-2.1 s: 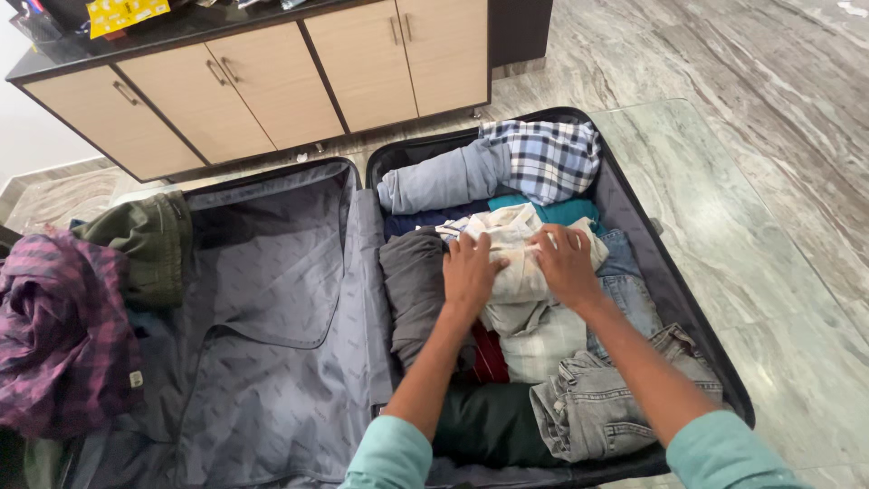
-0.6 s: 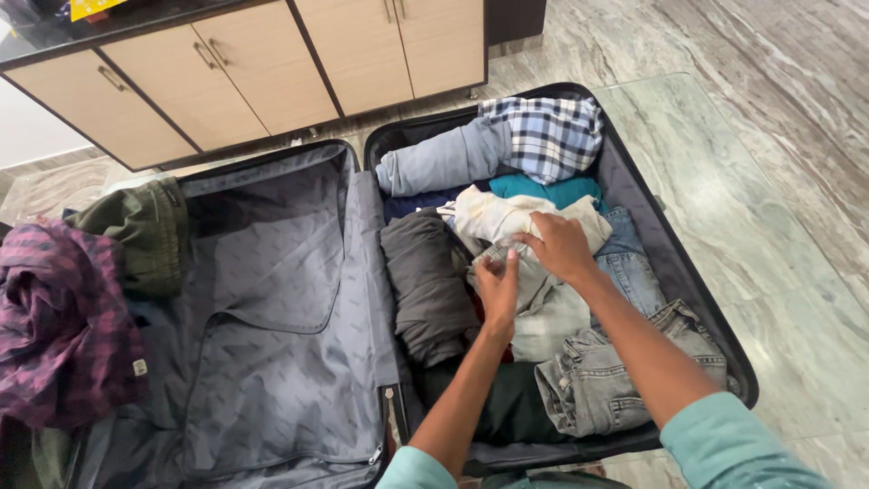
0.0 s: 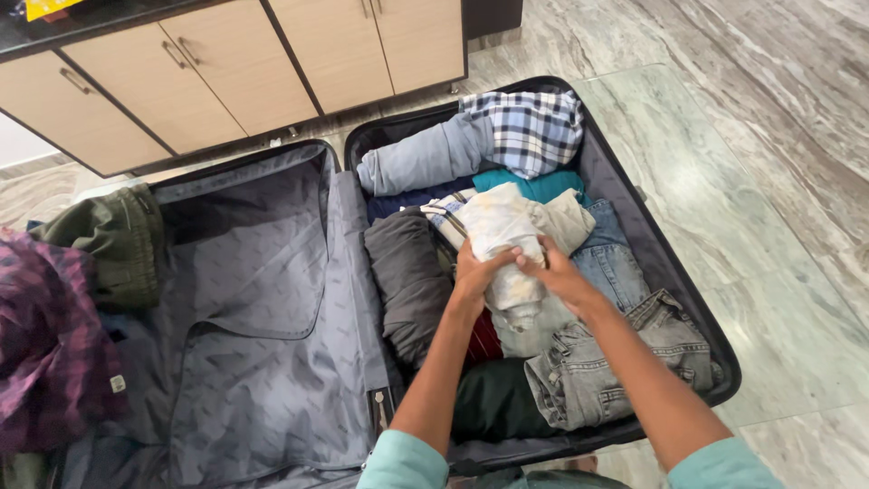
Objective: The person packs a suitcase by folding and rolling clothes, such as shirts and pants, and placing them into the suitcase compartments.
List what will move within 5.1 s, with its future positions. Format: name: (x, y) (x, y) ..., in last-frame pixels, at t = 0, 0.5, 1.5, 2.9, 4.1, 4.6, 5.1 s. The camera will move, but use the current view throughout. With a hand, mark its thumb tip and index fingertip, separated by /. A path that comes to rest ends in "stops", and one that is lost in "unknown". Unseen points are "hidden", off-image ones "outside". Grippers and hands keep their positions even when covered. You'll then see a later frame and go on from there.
rolled white patterned garment: (505, 247) (546, 186) (556, 187) stops
pink and navy plaid shirt: (52, 340) (52, 340) (52, 340) (52, 340) (52, 340) (20, 351) outside
left hand: (518, 253)/(498, 229) (502, 235)/(486, 226) (483, 273)/(472, 255) (306, 322)/(291, 301) (154, 326)/(100, 293) (79, 328)/(64, 326) (38, 321)/(33, 327)
right hand: (519, 259)/(522, 238) (550, 197)/(557, 190) (560, 200)/(589, 201) (357, 311)/(358, 279) (324, 330)/(328, 293) (327, 332)/(334, 301) (324, 330)/(332, 303)

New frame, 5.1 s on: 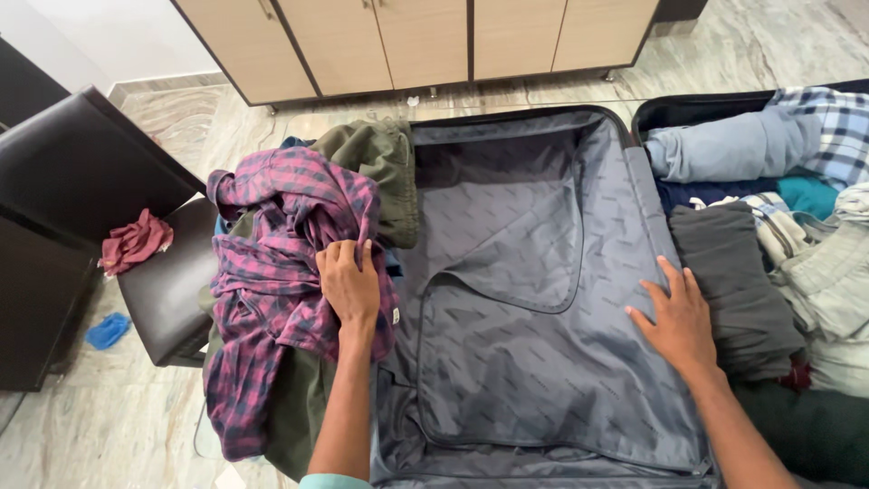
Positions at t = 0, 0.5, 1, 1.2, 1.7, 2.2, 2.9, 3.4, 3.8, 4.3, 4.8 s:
pink and navy plaid shirt: (292, 265) (295, 264) (296, 262) (295, 264) (350, 298) (450, 282) (529, 320) (551, 322) (557, 315) (550, 312) (583, 300)
left hand: (368, 241)/(358, 246) (348, 245)/(339, 256) (365, 246)/(352, 246) (364, 246)/(356, 248) (515, 333)/(507, 333) (475, 316)/(454, 298) (500, 364)/(484, 347) (506, 262)/(480, 253) (543, 156)/(545, 169) (489, 238)/(464, 235) (492, 246)/(475, 249)
right hand: (630, 310)/(644, 282) (634, 312)/(649, 286) (637, 312)/(652, 287) (640, 302)/(655, 282) (490, 283)/(461, 294) (580, 263)/(573, 246) (536, 326)/(549, 309) (626, 249)/(607, 249) (567, 215)/(598, 191) (599, 198)/(594, 206) (728, 165)/(723, 188)

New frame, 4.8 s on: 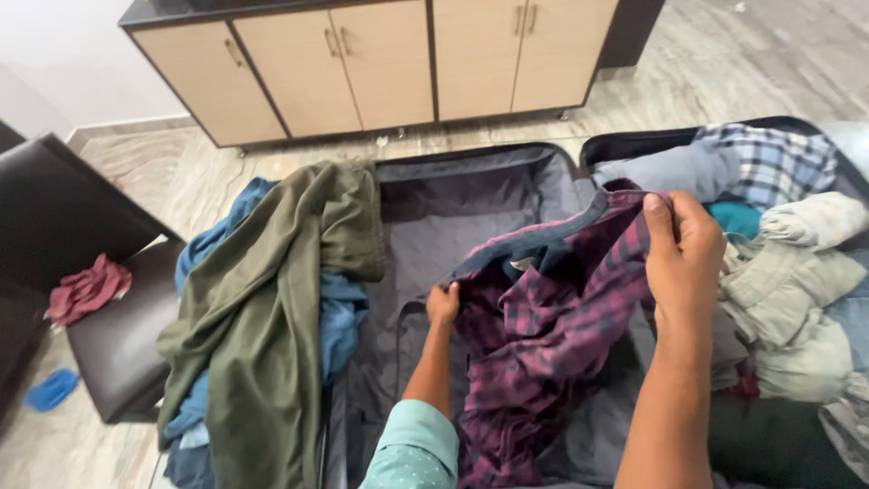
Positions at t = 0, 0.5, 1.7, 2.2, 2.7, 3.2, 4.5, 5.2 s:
pink and navy plaid shirt: (543, 326) (531, 336) (509, 343) (504, 345) (503, 345) (499, 345) stops
left hand: (458, 278)/(442, 282) (476, 243)/(480, 247) (519, 248)/(500, 224) (491, 254)/(478, 248) (488, 255)/(479, 243) (501, 262)/(495, 251) (498, 261)/(492, 255) (499, 258)/(495, 259)
right hand: (648, 197)/(647, 218) (593, 223)/(591, 202) (519, 232)/(519, 230) (510, 265)/(515, 260) (510, 259)/(510, 255) (524, 253)/(533, 250) (511, 262)/(509, 256) (506, 263)/(509, 261)

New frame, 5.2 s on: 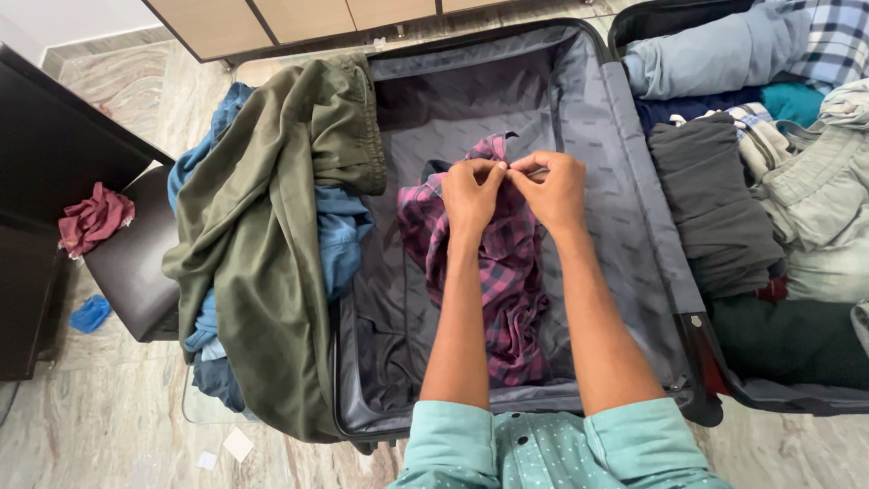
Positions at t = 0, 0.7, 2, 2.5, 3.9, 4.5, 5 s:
pink and navy plaid shirt: (500, 258) (504, 254) (509, 260) (521, 244) (510, 260) stops
left hand: (503, 162)/(499, 164) (509, 152)/(511, 155) (469, 174)/(463, 168) (476, 123)/(470, 118) (472, 168)/(462, 158) (510, 175)/(495, 160) (490, 169)/(482, 159)
right hand: (511, 167)/(515, 165) (525, 150)/(524, 152) (554, 151)/(548, 136) (584, 120)/(596, 119) (574, 166)/(574, 159) (569, 159)/(585, 149) (583, 189)/(582, 167)

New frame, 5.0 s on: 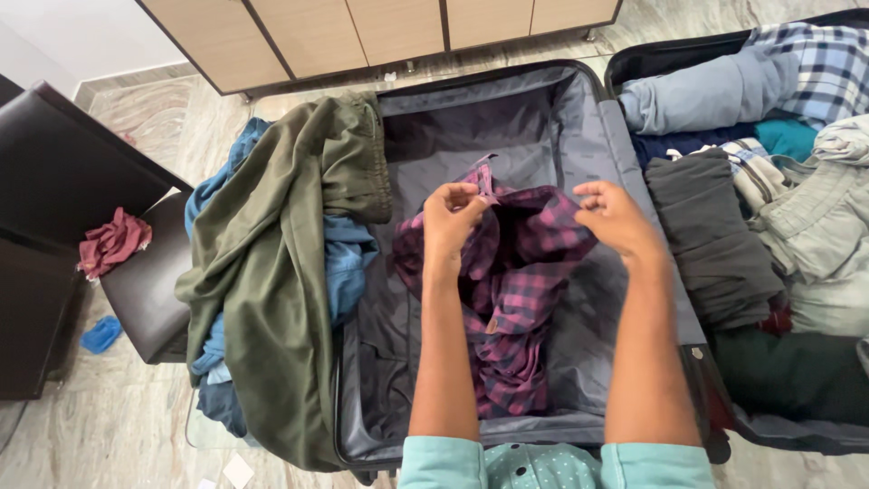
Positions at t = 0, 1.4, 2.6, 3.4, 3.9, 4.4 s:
left hand: (484, 200)/(476, 191) (507, 218)/(491, 201) (497, 213)/(476, 204) (496, 215)/(463, 200) (497, 203)/(470, 192) (498, 208)/(484, 196)
right hand: (576, 217)/(574, 196) (520, 213)/(520, 209) (512, 219)/(508, 214) (505, 221)/(508, 218) (512, 207)/(515, 208) (512, 207)/(508, 210)

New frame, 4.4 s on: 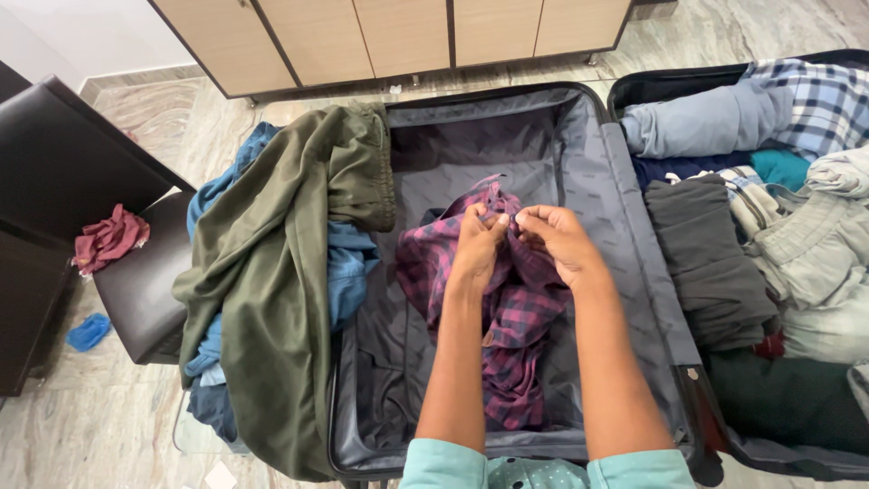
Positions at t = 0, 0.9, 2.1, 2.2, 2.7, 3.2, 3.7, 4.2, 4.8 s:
left hand: (507, 218)/(493, 205) (503, 246)/(496, 232) (478, 191)/(474, 185) (496, 184)/(493, 179) (501, 205)/(499, 203) (513, 224)/(502, 211) (518, 213)/(517, 210) (521, 212)/(521, 214) (513, 210)/(514, 217)
right hand: (522, 218)/(517, 220) (552, 210)/(552, 205) (577, 188)/(580, 186) (564, 195)/(564, 195) (543, 224)/(545, 222) (533, 210)/(535, 205) (532, 215)/(532, 208) stops

